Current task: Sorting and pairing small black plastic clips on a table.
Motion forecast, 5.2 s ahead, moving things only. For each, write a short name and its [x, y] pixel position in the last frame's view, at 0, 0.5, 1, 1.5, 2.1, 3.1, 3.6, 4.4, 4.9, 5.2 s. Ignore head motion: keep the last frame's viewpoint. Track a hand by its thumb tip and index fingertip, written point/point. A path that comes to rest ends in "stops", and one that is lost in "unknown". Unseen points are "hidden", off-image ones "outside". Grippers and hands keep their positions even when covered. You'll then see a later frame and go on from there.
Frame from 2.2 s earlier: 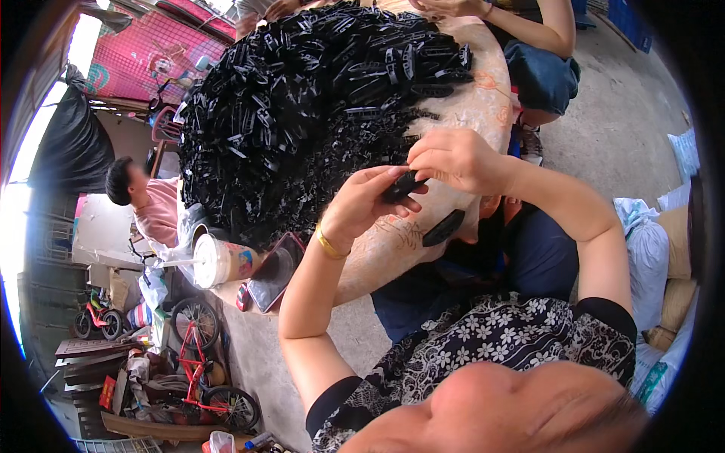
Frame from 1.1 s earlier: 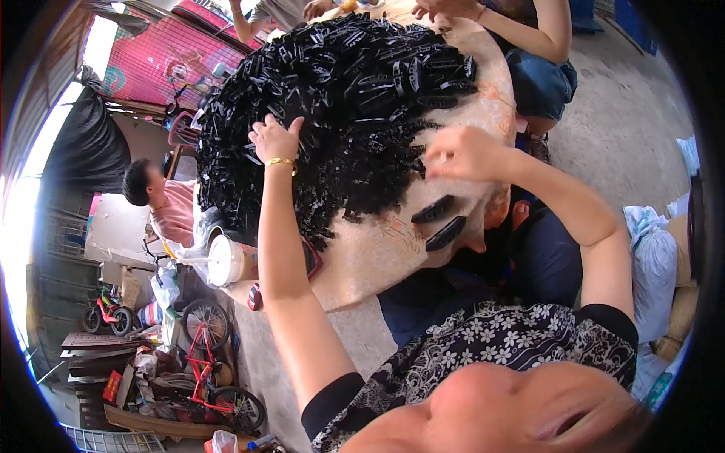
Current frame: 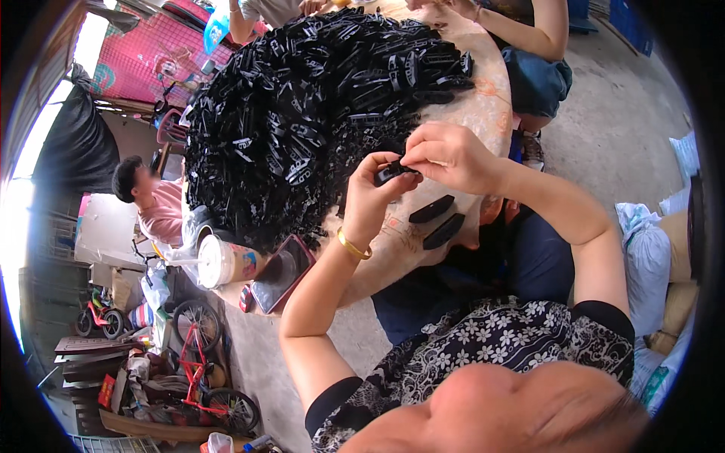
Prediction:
black oblong plastic clip: [392, 171] [385, 168] [384, 177] [390, 186] [402, 184] [416, 195] stops
black oblong plastic clip: hidden hidden hidden hidden hidden hidden [285, 160] [386, 162] [393, 161] [395, 172]
left hand: [408, 174]/[399, 160] [397, 168]/[394, 154] [382, 161]/[404, 156] [396, 175]/[408, 170] [411, 193]/[408, 170] [303, 181]/[300, 157] [307, 162]/[282, 155] [391, 168]/[382, 145] [392, 163]/[389, 138] [388, 157]/[401, 144]
right hand: [416, 168]/[411, 160] [414, 166]/[408, 159] [427, 173]/[411, 167] [429, 183]/[413, 176] [422, 182]/[414, 165] [422, 163]/[421, 150] [420, 146]/[419, 139] [414, 160]/[410, 154] [419, 159]/[416, 154] [424, 166]/[417, 162]

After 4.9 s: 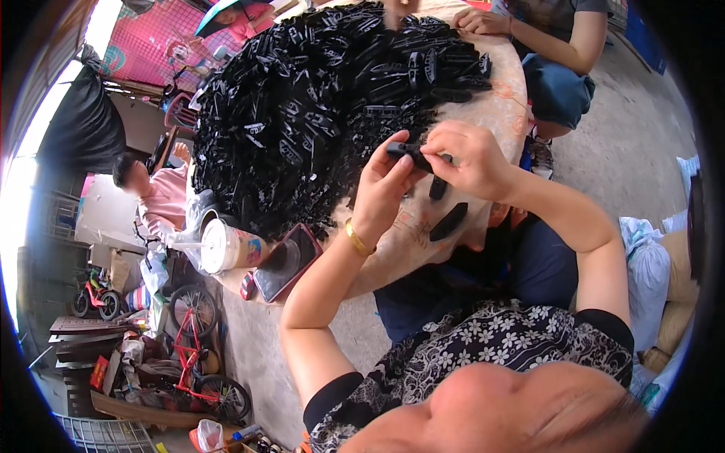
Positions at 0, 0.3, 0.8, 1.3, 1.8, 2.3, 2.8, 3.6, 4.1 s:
black oblong plastic clip: [409, 155] [386, 178] [376, 209] [406, 188] [412, 182] [431, 149] [450, 184] stops
black oblong plastic clip: hidden hidden hidden hidden hidden hidden [321, 140] [401, 165] [388, 157]
left hand: [407, 158]/[405, 133] [403, 151]/[416, 140] [417, 160]/[435, 164] [401, 163]/[428, 167] [424, 187]/[422, 161] [356, 144]/[335, 126] [339, 138]/[328, 129] [407, 170]/[404, 153] [385, 147]/[400, 141]
right hand: [434, 156]/[432, 150] [439, 163]/[433, 158] [455, 170]/[440, 166] [446, 173]/[433, 168] [439, 188]/[425, 163] [446, 161]/[435, 139] [435, 147]/[426, 137] [420, 164]/[418, 155] [421, 153]/[417, 144]

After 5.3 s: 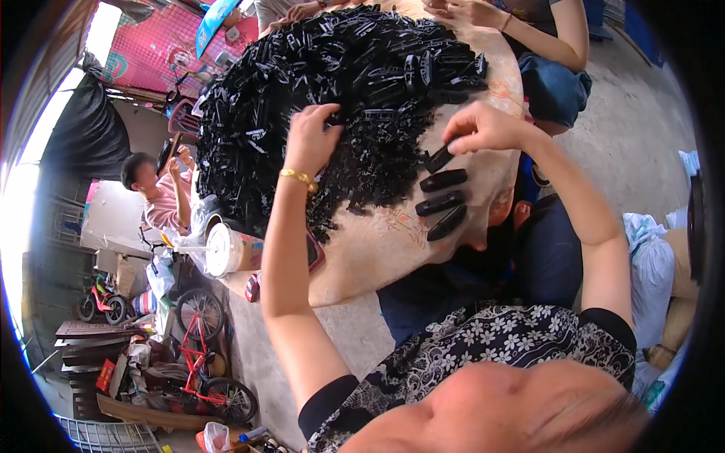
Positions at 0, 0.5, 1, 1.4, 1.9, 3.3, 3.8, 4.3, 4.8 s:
black oblong plastic clip: [439, 157] [476, 186] stops
black oblong plastic clip: [334, 118] [329, 116] [412, 163] [405, 168] [397, 158] [443, 180] stops
black oblong plastic clip: hidden hidden hidden hidden hidden hidden [332, 127] [407, 158] [410, 170]
left hand: [337, 128]/[338, 107] [334, 119]/[321, 112] [418, 172]/[411, 157] [416, 173]/[412, 158] [390, 159]/[408, 148] [326, 136]/[299, 143] [340, 135]/[334, 127] [409, 163]/[409, 144] [400, 156]/[413, 146]
right hand: [455, 154]/[448, 147] [430, 168]/[426, 149] [432, 150]/[433, 135] [427, 171]/[422, 165] [427, 164]/[420, 155] [447, 162]/[443, 151] [429, 140]/[435, 130] [427, 156]/[425, 150] [440, 165]/[425, 160]

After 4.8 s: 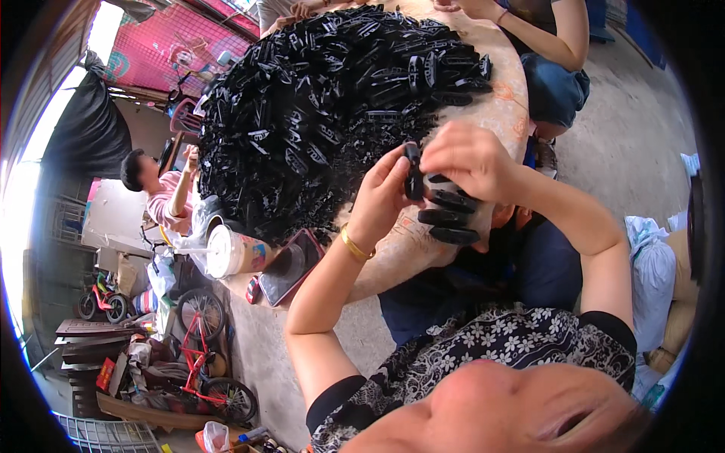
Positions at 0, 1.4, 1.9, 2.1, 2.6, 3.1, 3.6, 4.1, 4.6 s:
black oblong plastic clip: [413, 172] [437, 173] [444, 181] stops
black oblong plastic clip: hidden hidden [322, 139] [363, 146] [408, 171] [411, 171] [399, 172] [410, 160] [460, 167]
left hand: [403, 158]/[417, 147] [305, 153]/[281, 161] [329, 128]/[321, 128] [367, 143]/[363, 130] [407, 173]/[402, 155] [416, 179]/[405, 160] [406, 173]/[401, 157] [406, 167]/[393, 144] [320, 150]/[299, 152]
right hand: [444, 167]/[429, 163] [456, 159]/[450, 151] [430, 132]/[427, 124] [436, 132]/[432, 128] [450, 120]/[446, 120] [425, 168]/[422, 155] [424, 179]/[415, 170] [428, 169]/[416, 148] [431, 141]/[429, 132]

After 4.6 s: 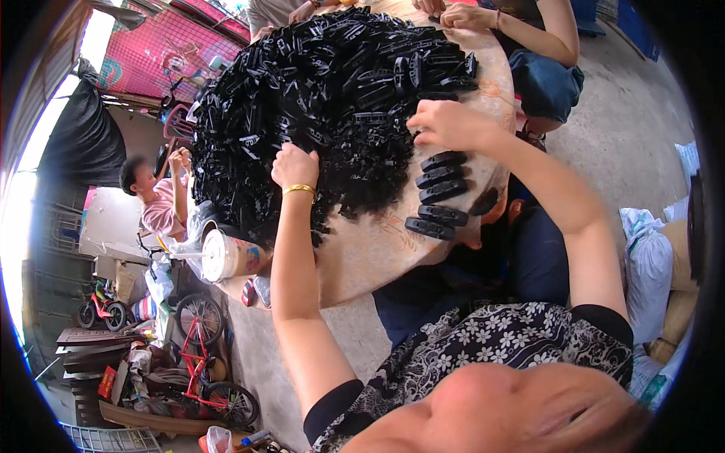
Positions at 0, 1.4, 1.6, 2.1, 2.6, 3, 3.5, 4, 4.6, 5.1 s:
black oblong plastic clip: hidden [377, 163] [378, 163] [385, 187] [400, 172] [441, 154] [464, 166] stops
black oblong plastic clip: hidden hidden hidden hidden hidden hidden [303, 128] [325, 134] [394, 168] [381, 151]
left hand: [310, 153]/[289, 155] [391, 165]/[387, 147] [388, 163]/[386, 146] [385, 165]/[403, 167] [404, 185]/[401, 160] [287, 115]/[258, 119] [314, 126]/[296, 120] [331, 140]/[322, 123] [401, 172]/[395, 158] [384, 162]/[388, 147]
right hand: [420, 140]/[417, 131] [407, 159]/[405, 155] [409, 160]/[406, 156] [422, 174]/[409, 173] [418, 173]/[407, 156] [438, 149]/[440, 144] [411, 151]/[400, 135] [422, 148]/[413, 137] [415, 133]/[411, 124] [407, 168]/[401, 162]

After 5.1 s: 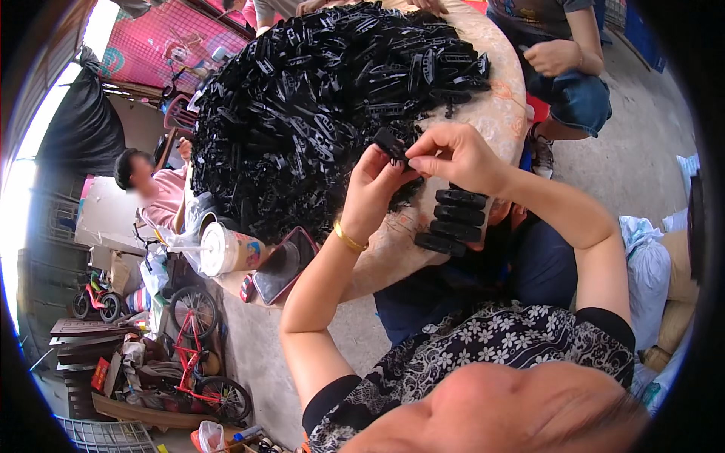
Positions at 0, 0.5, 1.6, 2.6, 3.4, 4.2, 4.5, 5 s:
black oblong plastic clip: [392, 147] [409, 173] [458, 172] stops
black oblong plastic clip: hidden hidden [329, 117] [393, 160] [445, 140] [453, 156] hidden hidden
black oblong plastic clip: hidden hidden hidden hidden [340, 134] [379, 144] [402, 161] [402, 156]
left hand: [396, 158]/[400, 144] [393, 159]/[416, 159] [338, 119]/[316, 122] [407, 167]/[403, 148] [337, 143]/[343, 120] [384, 150]/[377, 137] [415, 164]/[409, 150] [403, 163]/[402, 146]
right hand: [419, 165]/[414, 159] [439, 161]/[423, 160] [428, 143]/[431, 132] [419, 165]/[415, 159] [456, 142]/[450, 133] [431, 130]/[417, 121] [422, 152]/[416, 142] [419, 152]/[414, 144]

